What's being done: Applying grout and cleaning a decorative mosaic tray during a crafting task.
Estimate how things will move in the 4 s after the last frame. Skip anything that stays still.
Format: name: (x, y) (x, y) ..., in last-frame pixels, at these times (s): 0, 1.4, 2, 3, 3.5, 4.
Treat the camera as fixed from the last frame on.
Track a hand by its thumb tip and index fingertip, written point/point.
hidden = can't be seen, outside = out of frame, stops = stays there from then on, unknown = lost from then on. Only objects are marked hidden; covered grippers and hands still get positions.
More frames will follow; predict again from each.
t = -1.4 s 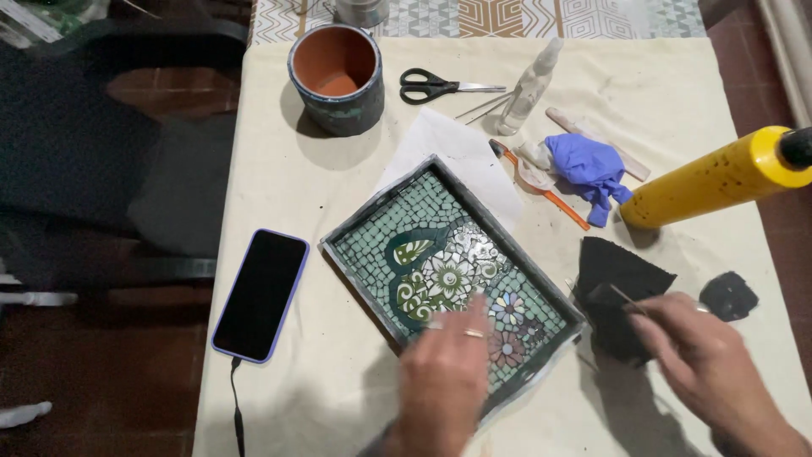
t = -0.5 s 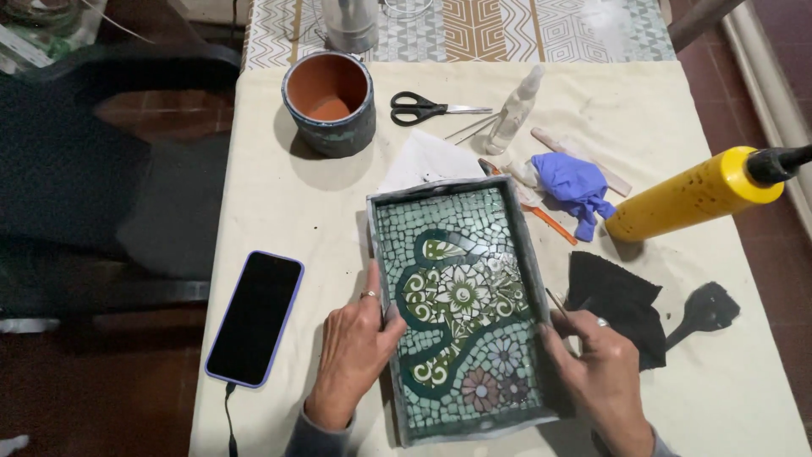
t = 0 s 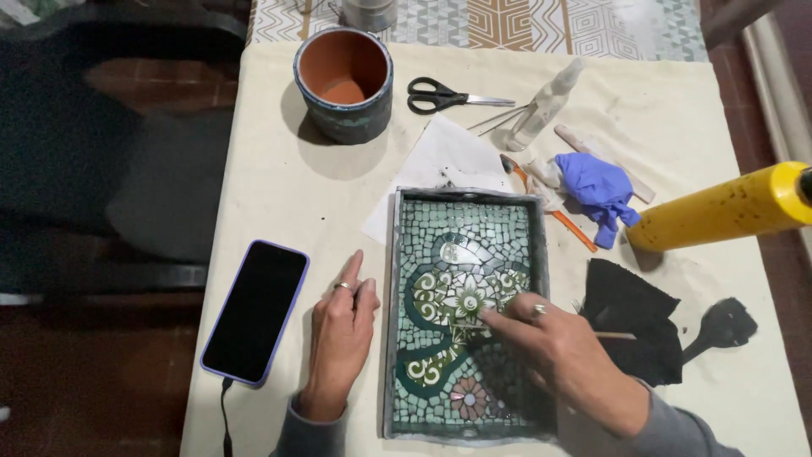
thin wooden skewer: (546, 331) (513, 283) (508, 281) (313, 208) (256, 217) (226, 210)
left hand: (372, 288)/(360, 254) (368, 285)/(342, 253) (369, 285)/(343, 255) (346, 274)/(356, 253) (299, 269)/(308, 247) (277, 265)/(292, 243)
right hand: (516, 332)/(487, 308) (470, 310)/(451, 288) (464, 307)/(444, 287) (517, 121)/(611, 46) (527, 257)/(527, 180) (487, 327)/(473, 277)

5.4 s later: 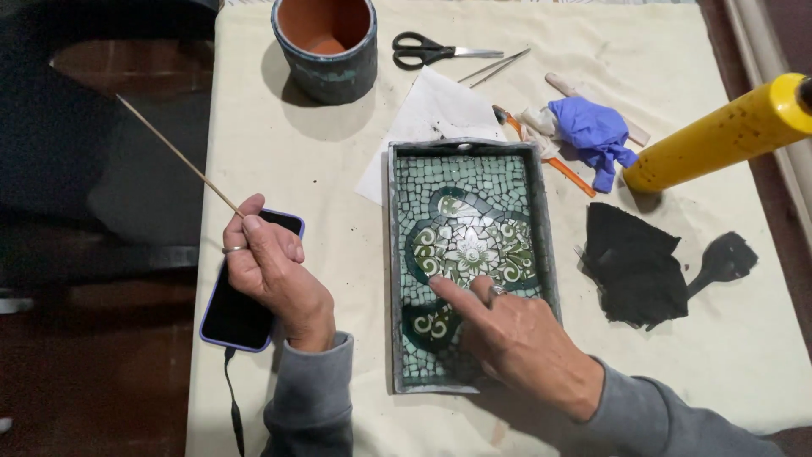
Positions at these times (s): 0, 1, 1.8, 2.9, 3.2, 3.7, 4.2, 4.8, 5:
thin wooden skewer: (184, 159) (190, 155) (192, 156) (215, 154) (214, 154) (202, 155) (209, 151) (347, 143) (393, 142)
clear spray bottle: hidden hidden hidden hidden hidden hidden hidden (569, 11) (562, 31)
left hand: (247, 219)/(263, 196) (254, 216)/(269, 195) (255, 216)/(271, 195) (268, 213)/(282, 195) (269, 214)/(280, 195) (257, 215)/(273, 195) (264, 212)/(278, 192) (349, 216)/(357, 194) (371, 220)/(376, 199)
right hand: (476, 330)/(445, 273) (517, 351)/(494, 305) (520, 381)/(497, 322) (555, 293)/(550, 227) (533, 284)/(521, 219) (486, 305)/(447, 254) (472, 321)/(442, 269) (553, 21)/outside (544, 43)/outside

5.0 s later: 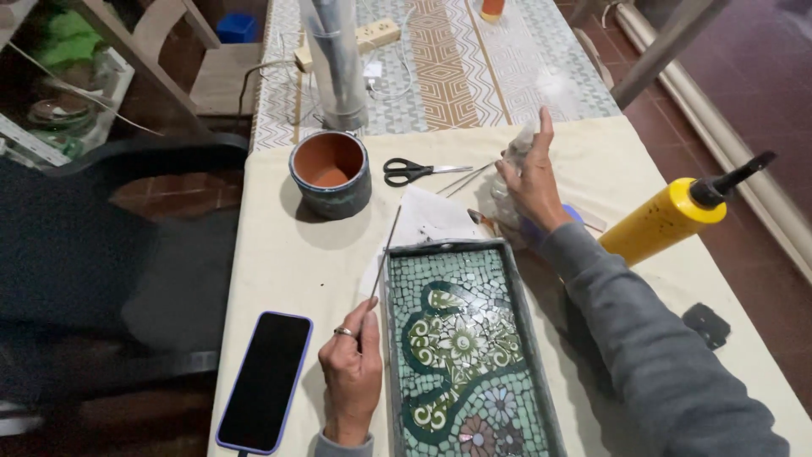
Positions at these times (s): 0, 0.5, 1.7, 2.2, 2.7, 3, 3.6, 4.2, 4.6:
thin wooden skewer: (386, 254) (435, 301) (494, 325) (495, 328) (494, 329) (496, 331) (498, 332) stops
left hand: (371, 320)/(374, 301) (411, 347)/(417, 327) (392, 325)/(379, 310) (392, 325)/(378, 310) (392, 324)/(380, 307) (393, 325)/(379, 308) (394, 325)/(379, 310) (394, 315)/(380, 304) (391, 316)/(378, 305)
right hand: (501, 168)/(545, 110) (455, 288)/(435, 272) (450, 338)/(455, 337) (456, 342)/(461, 340) (454, 342)/(457, 342) (453, 343)/(456, 342) (454, 345)/(456, 344) (450, 361)/(456, 360) (455, 361)/(460, 360)

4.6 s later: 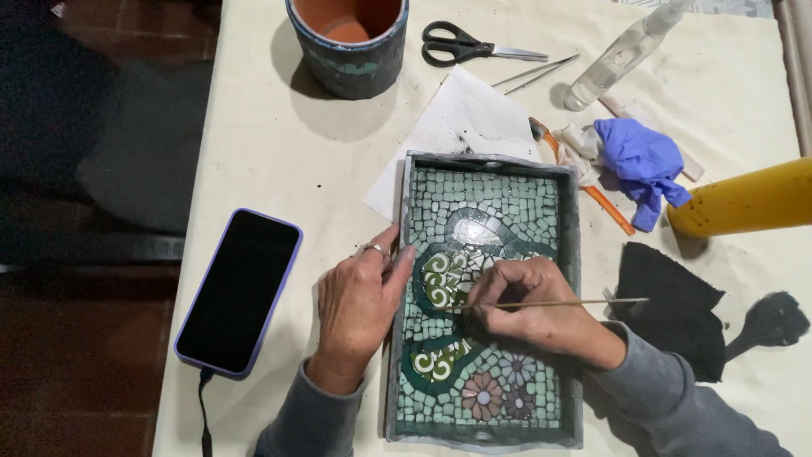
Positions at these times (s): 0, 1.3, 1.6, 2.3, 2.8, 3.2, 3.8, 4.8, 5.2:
thin wooden skewer: (543, 303) (526, 360) (521, 358) (522, 362) (526, 358) (518, 362) (512, 367) (523, 340) (528, 374)
right hand: (478, 320)/(485, 320) (455, 364)/(477, 357) (454, 366)/(476, 358) (458, 366)/(479, 360) (462, 368)/(479, 359) (455, 367)/(466, 361) (458, 370)/(451, 367) (451, 343)/(450, 340) (463, 372)/(465, 367)

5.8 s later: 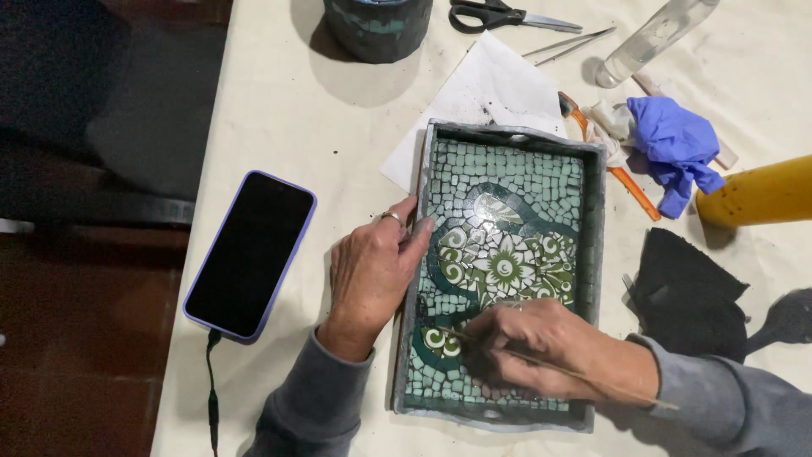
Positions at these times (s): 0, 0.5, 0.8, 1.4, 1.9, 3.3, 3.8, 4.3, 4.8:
thin wooden skewer: (561, 369) (557, 373) (528, 314) (476, 205) (473, 218) (466, 222) (469, 222) (461, 232) (462, 231)
right hand: (482, 366)/(487, 355) (486, 365)/(477, 354) (486, 335)/(482, 324) (449, 275)/(442, 270) (451, 276)/(451, 261) (445, 278)/(445, 268) (449, 273)/(448, 264) (445, 281)/(445, 271) (445, 282)/(444, 269)

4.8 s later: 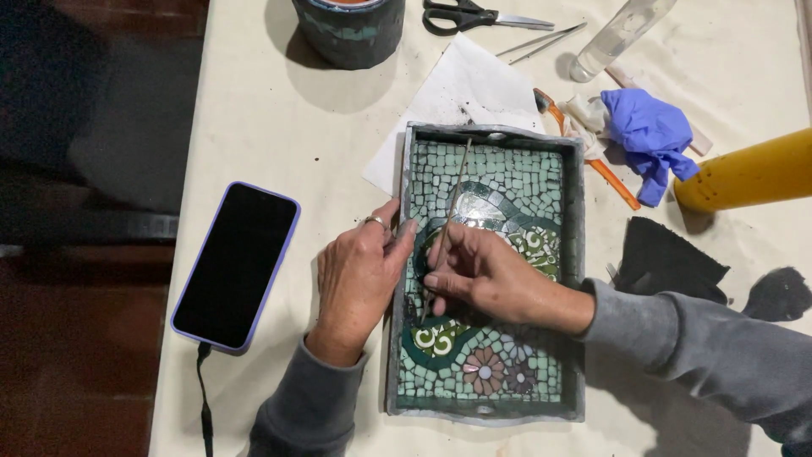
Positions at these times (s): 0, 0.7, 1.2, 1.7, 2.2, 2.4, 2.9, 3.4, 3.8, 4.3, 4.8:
thin wooden skewer: (448, 228) (488, 317) (526, 404) (530, 380) (531, 359) (530, 350) (539, 359) (534, 363) (552, 364) (544, 396) (526, 383)
right hand: (433, 280)/(432, 267) (456, 330)/(465, 320) (451, 407)/(466, 403) (452, 388)/(464, 389) (455, 379)/(464, 379) (456, 375)/(464, 373) (457, 381)/(468, 382) (462, 385)/(464, 387) (505, 399)/(503, 402) (478, 410)/(493, 409) (457, 403)/(468, 404)

